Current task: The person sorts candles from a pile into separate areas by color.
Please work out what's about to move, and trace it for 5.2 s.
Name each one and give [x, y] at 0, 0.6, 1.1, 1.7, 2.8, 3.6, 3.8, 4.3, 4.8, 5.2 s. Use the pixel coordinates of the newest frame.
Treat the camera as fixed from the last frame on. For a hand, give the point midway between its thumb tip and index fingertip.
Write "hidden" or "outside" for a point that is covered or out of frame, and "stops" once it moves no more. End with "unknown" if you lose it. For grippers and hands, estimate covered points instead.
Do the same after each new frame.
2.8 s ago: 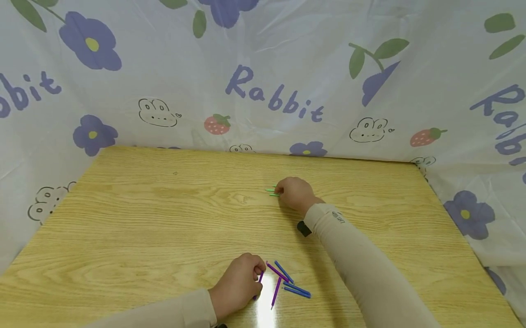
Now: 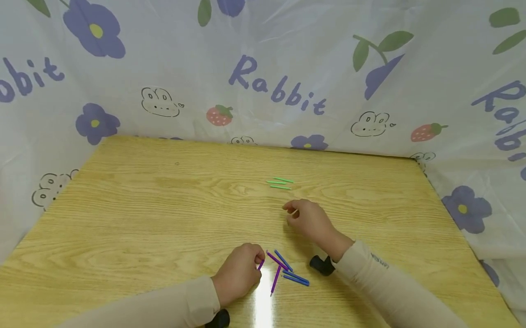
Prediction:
purple candle: [259, 268] [259, 268] [260, 267] [260, 267] [258, 267] [257, 268] [257, 267] [256, 267] [253, 265] [246, 256]
left hand: [253, 264] [253, 265] [253, 266] [253, 266] [252, 267] [251, 267] [251, 267] [249, 268] [247, 265] [240, 255]
right hand: [279, 213] [276, 222] [275, 226] [271, 239] [268, 257] stops

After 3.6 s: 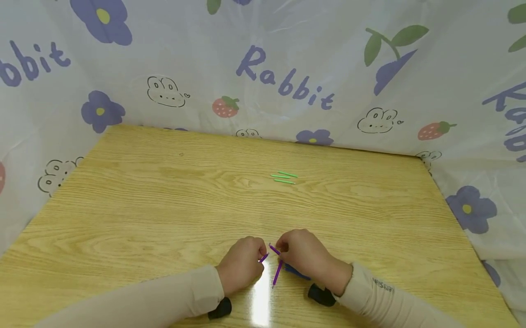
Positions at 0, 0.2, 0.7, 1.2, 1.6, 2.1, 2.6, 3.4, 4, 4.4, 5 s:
purple candle: [261, 261] [261, 260] [260, 260] [257, 258] [249, 249] [240, 230] [236, 218] [218, 210] [215, 204] stops
left hand: [254, 260] [255, 260] [253, 260] [250, 258] [243, 248] [233, 227] [229, 215] [213, 206] [210, 200] stops

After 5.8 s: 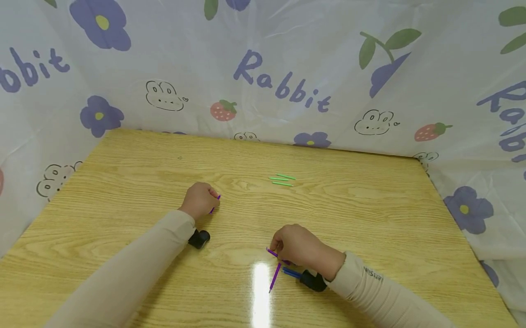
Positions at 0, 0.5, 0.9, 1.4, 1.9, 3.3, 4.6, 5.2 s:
left hand: [210, 202] [210, 202] [211, 202] [210, 203] [207, 201] [240, 236] [269, 275] [268, 274]

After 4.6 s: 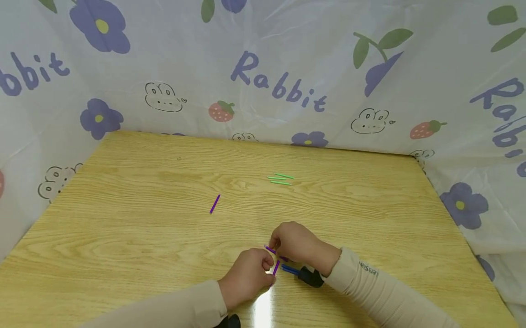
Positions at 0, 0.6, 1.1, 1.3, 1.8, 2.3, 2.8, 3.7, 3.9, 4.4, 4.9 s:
purple candle: [276, 253] [276, 253] [276, 253] [275, 250] [274, 240] [273, 229] [268, 221] [257, 211] [256, 209] [254, 207] [254, 205]
right hand: [268, 251] [268, 252] [267, 254] [268, 250] [267, 237] [265, 225] [260, 217] [249, 208] [248, 205] [246, 204] [246, 201]

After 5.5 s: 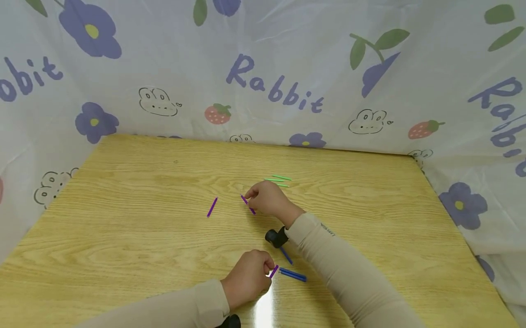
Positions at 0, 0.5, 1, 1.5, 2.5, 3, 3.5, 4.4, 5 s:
purple candle: [248, 204] [248, 202] [245, 202] [239, 203] [233, 202] stops
right hand: [241, 201] [240, 200] [237, 200] [232, 200] [225, 200] [225, 201] [224, 202] [227, 196] [235, 190]

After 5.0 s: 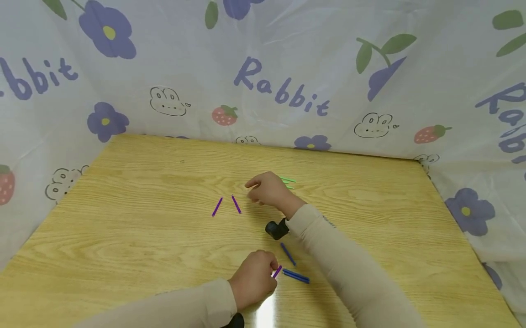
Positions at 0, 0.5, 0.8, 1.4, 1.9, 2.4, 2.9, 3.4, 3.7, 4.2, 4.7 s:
purple candle: [275, 275] [275, 275] [275, 275] [275, 275] [275, 275] [275, 274] [274, 275] [274, 275] [272, 275] [267, 269] [250, 249]
left hand: [265, 275] [265, 276] [266, 277] [267, 278] [267, 277] [266, 276] [265, 277] [265, 277] [263, 277] [259, 269] [244, 248]
right hand: [240, 190] [247, 190] [253, 196] [261, 211] [271, 227] [279, 240] [282, 246] [282, 250] stops

